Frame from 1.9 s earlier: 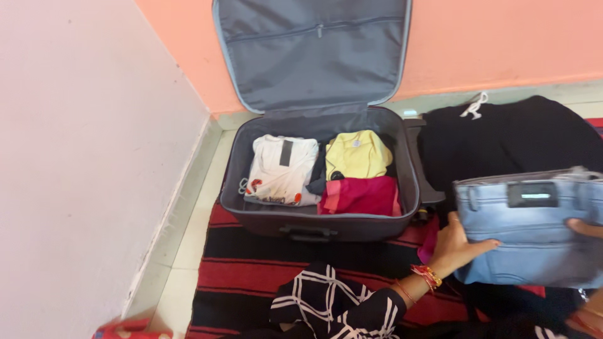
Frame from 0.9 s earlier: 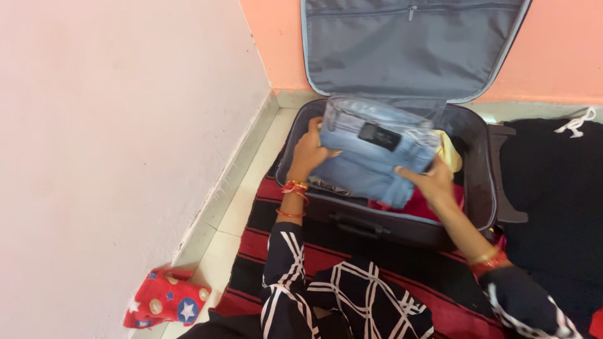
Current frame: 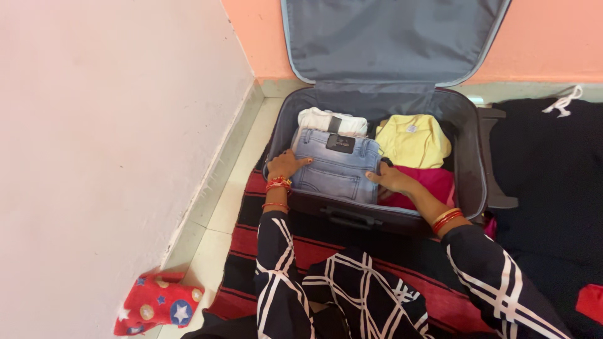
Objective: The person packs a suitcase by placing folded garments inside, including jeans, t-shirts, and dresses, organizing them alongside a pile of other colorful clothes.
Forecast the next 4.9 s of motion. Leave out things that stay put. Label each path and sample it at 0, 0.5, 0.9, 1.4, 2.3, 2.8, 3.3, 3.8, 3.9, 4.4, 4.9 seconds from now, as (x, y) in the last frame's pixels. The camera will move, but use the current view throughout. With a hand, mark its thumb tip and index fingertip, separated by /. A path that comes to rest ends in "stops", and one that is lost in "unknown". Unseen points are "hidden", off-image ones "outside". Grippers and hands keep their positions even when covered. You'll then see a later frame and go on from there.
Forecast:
folded light blue jeans: (335, 167) (335, 168) (334, 167) (338, 171) (335, 172) (333, 172) (335, 172) (336, 173) (335, 174) (332, 178) (332, 180)
left hand: (313, 160)/(289, 156) (314, 180)/(291, 157) (314, 178)/(289, 157) (321, 177)/(316, 142) (315, 187)/(318, 148) (321, 182)/(324, 148) (354, 201)/(360, 156) (355, 202)/(358, 155) (355, 202)/(357, 155) (350, 205)/(355, 156) (347, 205)/(356, 158)
right hand: (366, 173)/(373, 169) (363, 185)/(375, 163) (364, 185)/(376, 171) (366, 190)/(372, 150) (379, 197)/(370, 169) (423, 219)/(423, 208) (429, 232)/(428, 211) (427, 234)/(428, 208) (427, 236)/(428, 208) (433, 262)/(427, 225) (480, 271)/(477, 239)

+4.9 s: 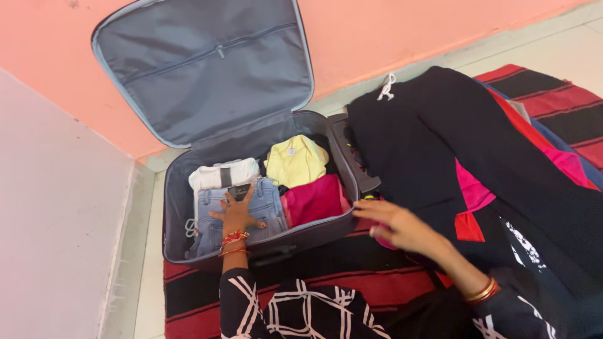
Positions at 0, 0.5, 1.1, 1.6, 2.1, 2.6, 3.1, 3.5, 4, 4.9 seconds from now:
black pants with white drawstring: (457, 151) (457, 151) (457, 151) (457, 151) (469, 149) (466, 151) (467, 152) (465, 151) (465, 151) (442, 158)
left hand: (265, 229)/(252, 184) (273, 207)/(254, 183) (380, 213)/(387, 200) (398, 226)/(389, 213) (401, 233)/(392, 223) (400, 236)/(398, 229) (405, 233)/(396, 225) (413, 245)/(419, 236) (425, 268)/(443, 264) (395, 233)/(389, 221)
right hand: (372, 231)/(358, 207) (417, 216)/(414, 196) (407, 231)/(395, 208) (406, 230)/(393, 217) (480, 196)/(483, 173) (476, 189)/(487, 171) (457, 200)/(473, 199) (442, 202)/(451, 187) (396, 227)/(405, 198) (428, 239)/(408, 232)

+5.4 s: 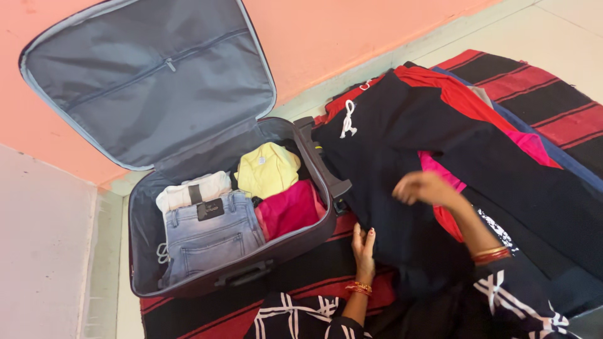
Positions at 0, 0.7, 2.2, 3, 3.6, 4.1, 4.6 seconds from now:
black pants with white drawstring: (403, 165) (410, 167) (392, 189) (396, 192) (396, 191) (403, 192) (437, 203)
left hand: (372, 231)/(362, 220) (382, 235)/(366, 222) (381, 234)/(364, 219) (377, 235)/(370, 218) (380, 235)/(366, 219) (387, 223)/(375, 204) (432, 258)/(429, 237)
right hand: (405, 189)/(399, 192) (492, 156)/(512, 143) (409, 239)/(406, 228) (376, 228)/(381, 226) (407, 176)/(417, 166) (425, 168)/(428, 155) (464, 164)/(468, 159)

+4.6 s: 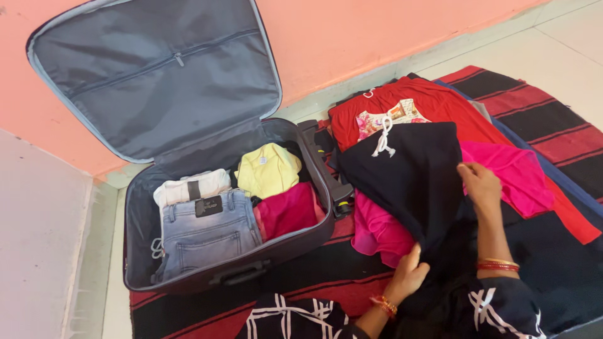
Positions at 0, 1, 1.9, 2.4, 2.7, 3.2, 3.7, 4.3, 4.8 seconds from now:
black pants with white drawstring: (433, 207) (418, 194) (420, 198) (418, 199) (415, 198) (314, 205) stops
left hand: (426, 261)/(424, 240) (424, 268)/(419, 253) (423, 267)/(416, 252) (422, 263)/(415, 258) (415, 266)/(412, 254) (313, 296)/(318, 280) (215, 296)/(215, 271) outside outside
right hand: (463, 170)/(467, 166) (375, 201)/(359, 175) (377, 206)/(376, 200) (375, 215)/(376, 203) (374, 207)/(368, 188) (376, 205)/(368, 185) (375, 204)/(365, 184) (370, 201)/(360, 181) (370, 197)/(360, 177)

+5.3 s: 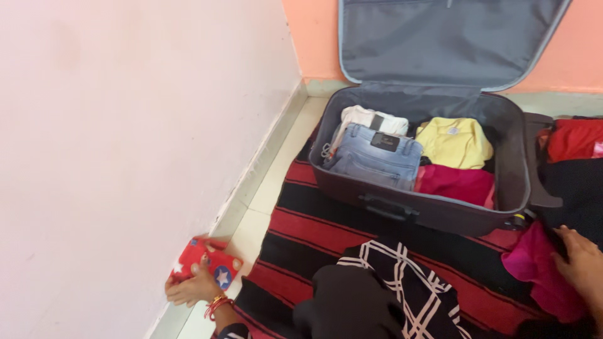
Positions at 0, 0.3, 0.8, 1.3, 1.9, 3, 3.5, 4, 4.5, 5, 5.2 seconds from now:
black pants with white drawstring: (582, 202) (582, 202) (582, 202) (582, 202) (582, 202) (582, 202) outside outside outside outside outside
left hand: (202, 254)/(169, 281) (208, 257)/(171, 278) (209, 257)/(175, 282) (207, 256)/(176, 278) (225, 242)/(194, 262) (437, 212)/(465, 196) (532, 235)/(565, 212) (544, 224)/(590, 199) (545, 227)/(580, 204) (566, 198)/(583, 187) (569, 166)/(590, 158)
right hand: (549, 247)/(556, 219) (549, 246)/(553, 220) (548, 247)/(552, 220) (552, 252)/(558, 224) (550, 252)/(555, 223) (551, 278)/(559, 251) (574, 269)/(577, 256) outside outside outside outside

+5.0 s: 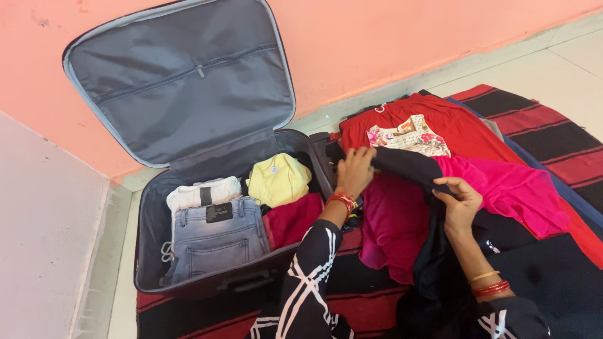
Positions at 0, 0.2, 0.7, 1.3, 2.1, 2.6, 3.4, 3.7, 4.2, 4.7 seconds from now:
black pants with white drawstring: (433, 193) (423, 196) (383, 201) (382, 202) (395, 187) (362, 185) (359, 182) (370, 176) (365, 189) (400, 147)
left hand: (370, 167)/(372, 154) (353, 147)/(360, 136) (293, 170)/(293, 158) (299, 173)/(300, 156) (301, 156)/(304, 144) (215, 171)/(214, 160) (235, 196)/(233, 186) (244, 193)/(239, 186) stops
right hand: (434, 192)/(438, 180) (423, 194)/(426, 178) (376, 236)/(373, 216) (378, 224)/(374, 209) (388, 210)/(390, 194) (416, 201)/(410, 183) (442, 194)/(437, 182) (466, 186)/(462, 180) (470, 212)/(465, 197) (530, 128)/(518, 109)

